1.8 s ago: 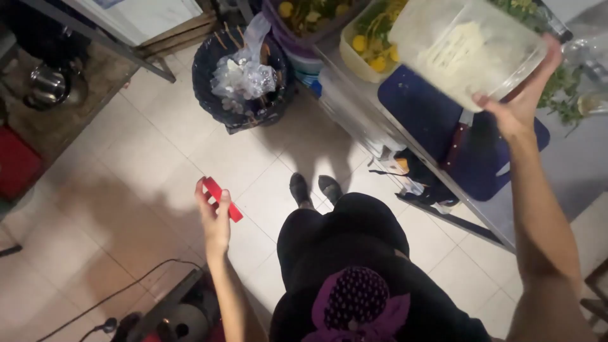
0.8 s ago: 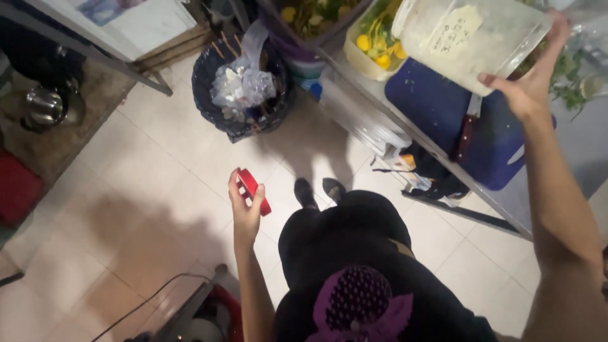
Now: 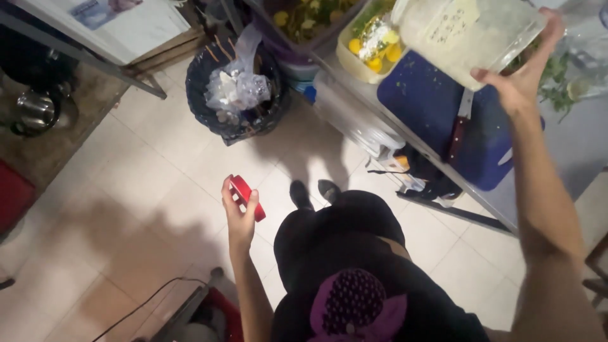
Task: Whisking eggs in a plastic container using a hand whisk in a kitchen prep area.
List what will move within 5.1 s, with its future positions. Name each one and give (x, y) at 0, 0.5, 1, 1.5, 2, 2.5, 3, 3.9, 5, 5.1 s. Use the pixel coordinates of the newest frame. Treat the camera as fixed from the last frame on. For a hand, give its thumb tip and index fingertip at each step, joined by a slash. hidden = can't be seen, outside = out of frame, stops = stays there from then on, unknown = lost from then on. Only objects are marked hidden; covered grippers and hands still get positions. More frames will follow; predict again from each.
large plastic flour jar: (467, 34) (467, 40) (472, 30) (482, 36) (412, 13) (390, 2) (385, 3) outside (407, 8) (421, 12)
red jar lid: (248, 198) (247, 195) (252, 195) (253, 195) (252, 192) (237, 210) (231, 202) (229, 202) (252, 144) (264, 137)
left hand: (256, 193)/(230, 179) (258, 191)/(231, 176) (262, 191)/(236, 176) (264, 192)/(239, 176) (265, 188)/(236, 173) (247, 206)/(218, 196) (241, 196)/(213, 185) (242, 195)/(211, 186) (255, 143)/(244, 120) (264, 138)/(254, 111)
right hand: (475, 68)/(540, 16) (481, 76)/(541, 19) (483, 66)/(550, 9) (490, 76)/(553, 25) (413, 46)/outside (386, 13)/outside (394, 23)/outside (394, 26)/outside (445, 39)/(437, 8) (458, 53)/(448, 17)

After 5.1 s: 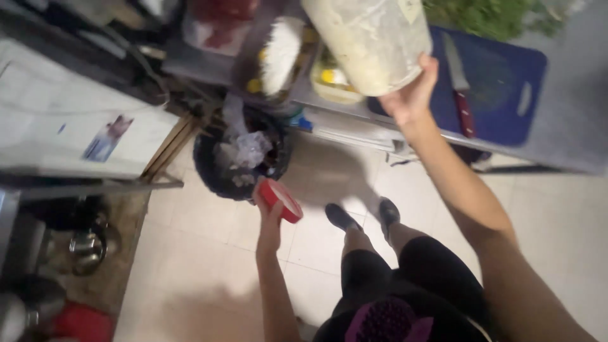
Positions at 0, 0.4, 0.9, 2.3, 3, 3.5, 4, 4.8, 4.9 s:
large plastic flour jar: (369, 36) (577, 124) outside outside outside hidden hidden hidden hidden
red jar lid: (280, 200) (391, 178) outside outside outside hidden hidden hidden hidden
left hand: (281, 202)/(262, 181) (400, 195)/(372, 142) outside outside unknown
right hand: (421, 57)/(396, 27) outside/(557, 140) outside outside outside unknown

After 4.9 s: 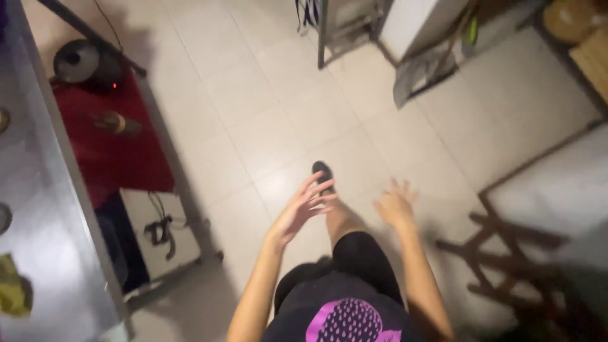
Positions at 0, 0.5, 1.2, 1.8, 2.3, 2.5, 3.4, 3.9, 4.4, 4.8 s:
left hand: (309, 186)/(323, 174) (229, 193)/(233, 195) outside outside outside outside outside outside outside outside
right hand: (370, 202)/(378, 189) (341, 39)/(339, 21) outside outside outside outside outside outside outside outside

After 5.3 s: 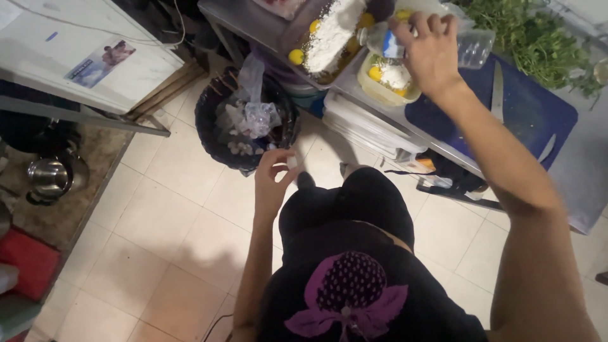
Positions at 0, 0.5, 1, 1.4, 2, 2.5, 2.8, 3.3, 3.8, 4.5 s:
clear plastic water bottle: (429, 45) (398, 5) (392, 81) (518, 103) outside outside hidden hidden hidden hidden
small white bottle cap: (292, 162) (286, 155) (330, 91) (442, 90) outside hidden hidden hidden hidden hidden
left hand: (298, 166)/(295, 154) (295, 160)/(286, 148) (343, 98)/(329, 80) (450, 100)/(444, 79) (498, 143)/(514, 101) (381, 192)/(390, 143) (300, 261)/(243, 242) outside outside outside
right hand: (399, 61)/(394, 20) (392, 3)/outside (386, 102)/(397, 56) (488, 115)/(484, 92) (605, 4)/outside (530, 20)/(540, 10) (309, 217)/(289, 203) (123, 322)/(93, 327) outside outside

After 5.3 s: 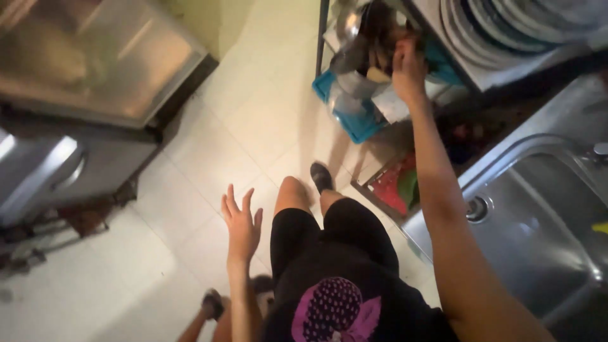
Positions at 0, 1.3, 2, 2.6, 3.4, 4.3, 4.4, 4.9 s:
left hand: (259, 209)/(253, 190) outside outside outside outside outside outside outside
right hand: (397, 50)/(397, 47) outside outside outside outside outside outside outside

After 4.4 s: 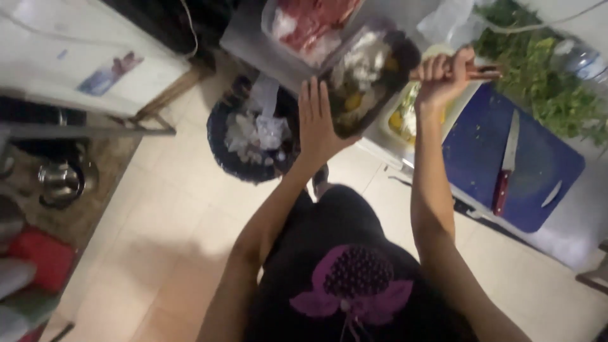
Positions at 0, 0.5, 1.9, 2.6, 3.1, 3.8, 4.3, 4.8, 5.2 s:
black whisk with copper handle: (423, 74) (418, 85) (417, 93) (434, 79) (433, 83) (428, 73) (439, 79) (427, 89) (433, 84)
left hand: (366, 132)/(324, 83) (365, 134)/(324, 84) (317, 91)/(310, 75) (317, 93)/(307, 78) (319, 92)/(308, 77) (322, 94)/(314, 77) (322, 95)/(309, 81) (324, 94)/(310, 77) (323, 94)/(315, 78)
right hand: (453, 51)/(445, 70) (461, 59)/(454, 77) (455, 70)/(446, 91) (470, 67)/(450, 81) (477, 67)/(465, 77) (468, 62)/(455, 78) (477, 61)/(467, 74) (446, 59)/(447, 84) (466, 62)/(452, 82)

